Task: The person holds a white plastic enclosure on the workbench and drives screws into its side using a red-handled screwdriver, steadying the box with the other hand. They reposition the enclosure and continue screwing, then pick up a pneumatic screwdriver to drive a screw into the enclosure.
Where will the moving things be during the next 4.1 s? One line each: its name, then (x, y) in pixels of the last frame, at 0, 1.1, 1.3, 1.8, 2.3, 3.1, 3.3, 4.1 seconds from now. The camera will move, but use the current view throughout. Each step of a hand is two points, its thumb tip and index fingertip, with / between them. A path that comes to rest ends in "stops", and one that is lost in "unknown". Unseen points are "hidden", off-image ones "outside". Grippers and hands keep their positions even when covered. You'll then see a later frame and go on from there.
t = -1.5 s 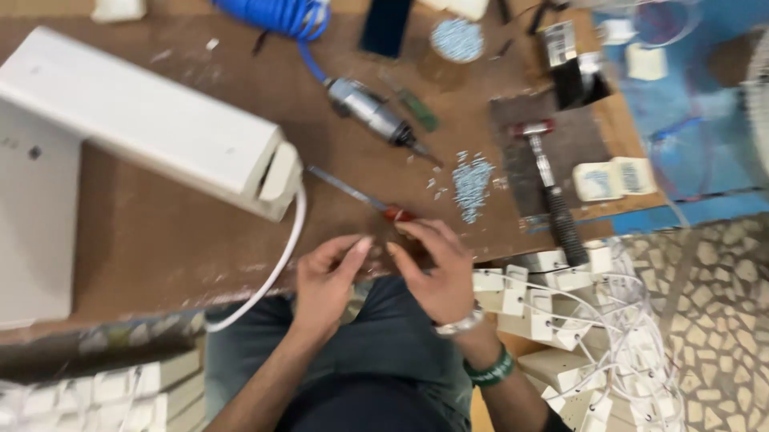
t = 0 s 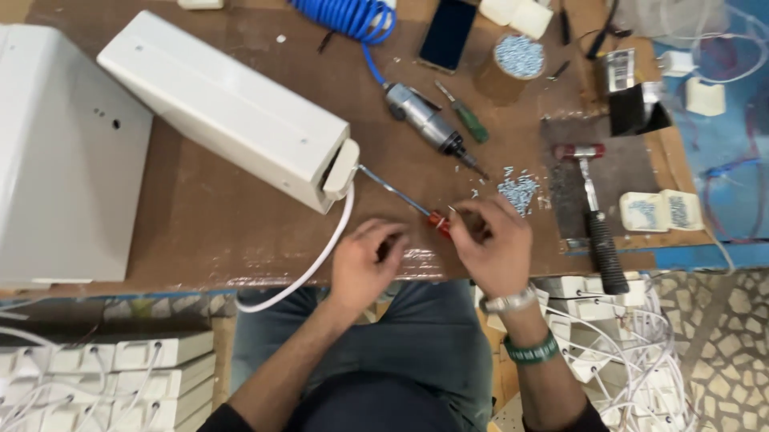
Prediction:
right hand: (455, 216)/(459, 206) (441, 187)/(449, 177) (446, 189)/(453, 178) (671, 219)/(674, 214) (691, 216)/(691, 207) (679, 202)/(684, 198) (682, 201)/(689, 201) (680, 199)/(689, 202)

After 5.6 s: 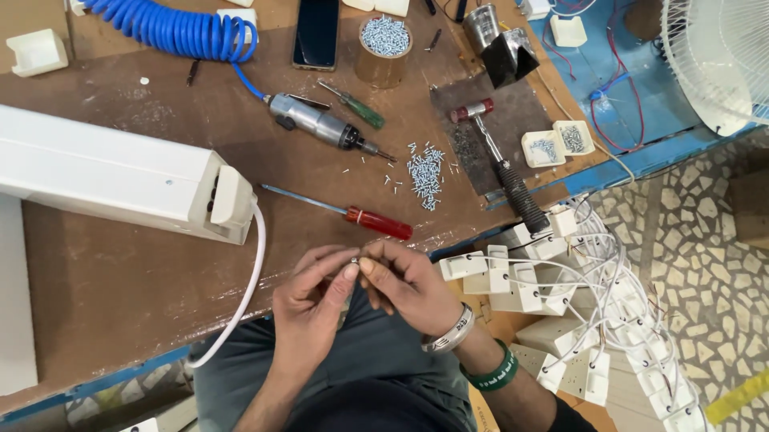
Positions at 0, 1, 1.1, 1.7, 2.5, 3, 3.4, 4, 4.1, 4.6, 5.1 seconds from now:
red-handled screwdriver: (348, 214) (348, 214) (348, 214) (348, 214) (357, 224) (386, 278) (378, 277) (381, 277) (383, 265) (376, 257) (371, 238)
white box enclosure: (87, 168) (87, 168) (87, 168) (87, 168) (87, 168) (87, 168) (87, 168) (87, 168) (87, 168) (87, 168) (95, 199)
small metal screw: (356, 260) (349, 259) (349, 258) (335, 271) (261, 260) (250, 257) (248, 255) (243, 245) hidden hidden hidden
left hand: (352, 272)/(355, 254) (345, 269)/(349, 259) (346, 270)/(349, 259) (320, 289)/(316, 276) (250, 268)/(262, 259) (233, 260)/(252, 253) (234, 258)/(250, 253) (233, 257)/(251, 242) (225, 255)/(244, 237) (213, 234)/(232, 217) (212, 230)/(243, 221)
right hand: (369, 264)/(360, 269) (362, 269)/(360, 252) (360, 268)/(356, 251) (352, 273)/(353, 263) (375, 239)/(376, 226) (406, 287)/(400, 275) (392, 288)/(395, 269) (391, 280)/(385, 279) (391, 274)/(385, 269) (383, 267)/(379, 258) (376, 256)/(372, 227)

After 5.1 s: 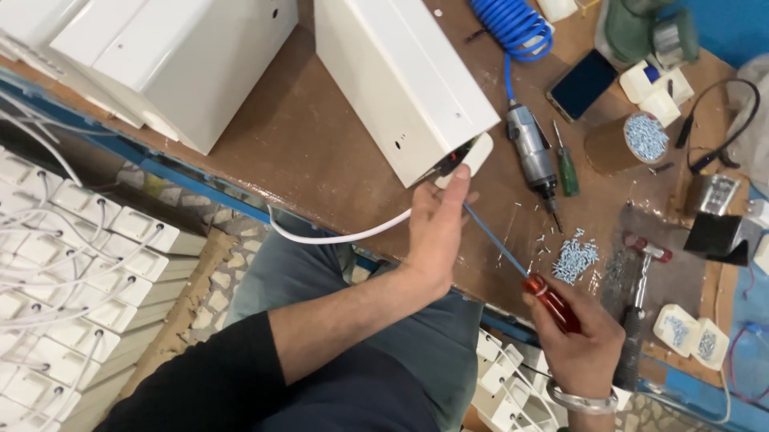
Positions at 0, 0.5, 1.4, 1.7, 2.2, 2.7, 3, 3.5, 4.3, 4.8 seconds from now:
red-handled screwdriver: (530, 280) (524, 270) (507, 262) (509, 252) (513, 269) (536, 286) (542, 290) (533, 288) (536, 285) (545, 290)
white box enclosure: (402, 78) (393, 78) (388, 84) (388, 77) (393, 84) (410, 76) (415, 73) (414, 77) stops
left hand: (458, 174)/(457, 181) (460, 178)/(453, 180) (459, 163)/(448, 165) (464, 163)/(455, 169) (456, 167)/(454, 164) (452, 167)/(464, 173) (441, 178)/(462, 173) (434, 183)/(455, 175) stops
right hand: (529, 298)/(547, 275) (525, 288)/(540, 266) (505, 278)/(520, 255) (504, 266)/(519, 247) (511, 284)/(528, 261) (531, 302)/(547, 278) (537, 306)/(553, 281) (528, 305)/(543, 279) (531, 302)/(547, 276) (541, 304)/(558, 278)

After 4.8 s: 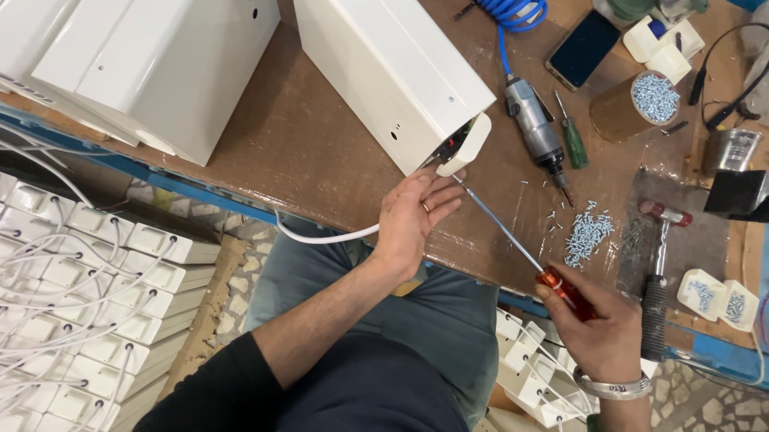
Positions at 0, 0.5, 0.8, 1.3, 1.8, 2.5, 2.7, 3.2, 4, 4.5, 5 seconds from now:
red-handled screwdriver: (544, 275) (540, 267) (541, 265) (543, 265) (544, 263) (566, 249) (567, 250) (573, 261) (538, 252) (573, 256) (563, 256)
white box enclosure: (390, 68) (395, 74) (394, 78) (393, 79) (397, 75) (398, 71) (400, 72) (402, 75) (387, 41) (388, 42) (394, 36)
white plastic end cap with cable: (469, 144) (471, 147) (468, 147) (466, 146) (471, 148) (468, 153) (470, 155) (471, 157) (474, 126) (478, 127) (482, 125)
left hand: (422, 175)/(446, 163) (433, 171)/(456, 167) (430, 171)/(451, 165) (431, 172)/(453, 163) (442, 177)/(457, 160) (447, 184)/(460, 163) (450, 185)/(461, 165) (452, 188)/(462, 173) (469, 134)/(476, 126) stops
right hand: (541, 289)/(557, 262) (537, 284)/(553, 255) (540, 284)/(558, 255) (568, 266)/(544, 264) (556, 277)/(557, 262) (581, 269)/(581, 247) (586, 265)/(582, 248) (591, 269)/(575, 267) (547, 272)/(545, 252) (572, 277)/(580, 256) (563, 277)/(569, 258)

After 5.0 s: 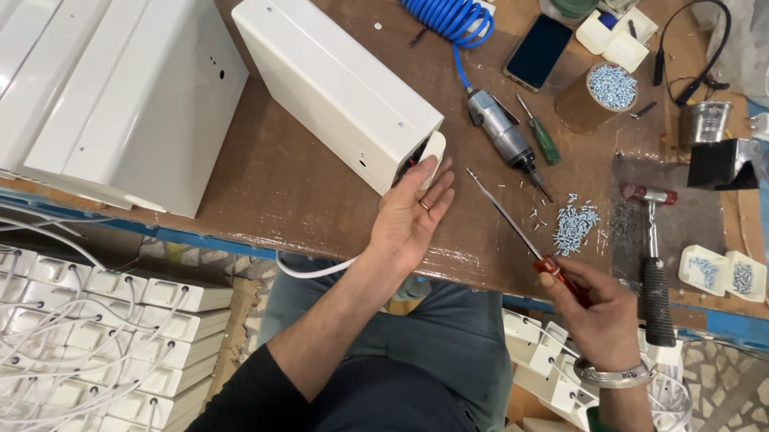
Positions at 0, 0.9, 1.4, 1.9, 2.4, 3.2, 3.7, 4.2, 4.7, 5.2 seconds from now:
red-handled screwdriver: (542, 262) (480, 224) stops
silver pneumatic screwdriver with blue coiled hose: (502, 134) (502, 134) (492, 129) (545, 132) (573, 166) (457, 261) (429, 307) (440, 291) (466, 274) (492, 275)
white box enclosure: (336, 91) (333, 86) (336, 86) (336, 83) (343, 87) (330, 97) (330, 97) (330, 97) (328, 107) (334, 106)
white plastic end cap with cable: (430, 156) (432, 157) (432, 157) (435, 159) (434, 161) (423, 159) (423, 159) (423, 159) (415, 171) (424, 168)
left hand: (429, 166)/(430, 155) (424, 162)/(431, 153) (422, 163)/(426, 154) (430, 160)/(437, 153) (413, 175)/(429, 164) (363, 204)/(392, 200) (374, 202)/(395, 215) (433, 217)/(444, 221) (403, 174)/(422, 169) (410, 172)/(425, 176)
right hand: (546, 282)/(551, 262) (479, 235)/(500, 214) (481, 148)/(509, 120) (517, 133)/(512, 115) (541, 166)/(547, 138) (470, 302)/(489, 241) (461, 338)/(445, 301) (423, 328)/(441, 266) (463, 304)/(473, 251) (488, 298)/(482, 277)

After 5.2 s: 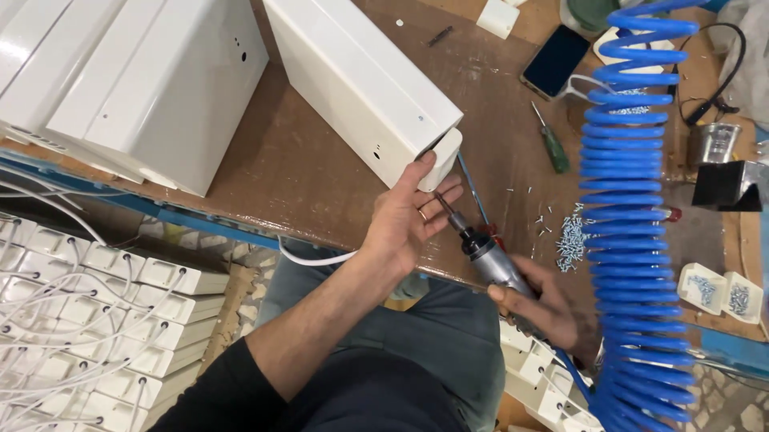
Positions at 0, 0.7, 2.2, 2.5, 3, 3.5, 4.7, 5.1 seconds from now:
silver pneumatic screwdriver with blue coiled hose: (499, 270) (498, 259) (487, 250) (491, 253) (489, 250) (509, 260) (506, 268) (502, 266)
white box enclosure: (361, 86) (361, 83) (358, 79) (362, 82) (360, 80) (369, 84) (322, 79) (303, 76)
white plastic end cap with cable: (442, 157) (442, 154) (442, 150) (445, 150) (444, 149) (449, 154) (422, 147) (415, 150)
left hand: (427, 161)/(439, 167) (428, 159)/(439, 164) (432, 155)/(439, 159) (432, 155)/(438, 158) (431, 153)/(440, 157) (434, 150)/(443, 163) (430, 162)/(426, 160) (427, 163)/(423, 153)
right hand: (493, 293)/(487, 273) (480, 291)/(493, 246) (473, 278)/(496, 236) (476, 279)/(489, 241) (479, 277)/(484, 255) (489, 286)/(504, 254) (507, 287)/(496, 259) (512, 286)/(496, 272)

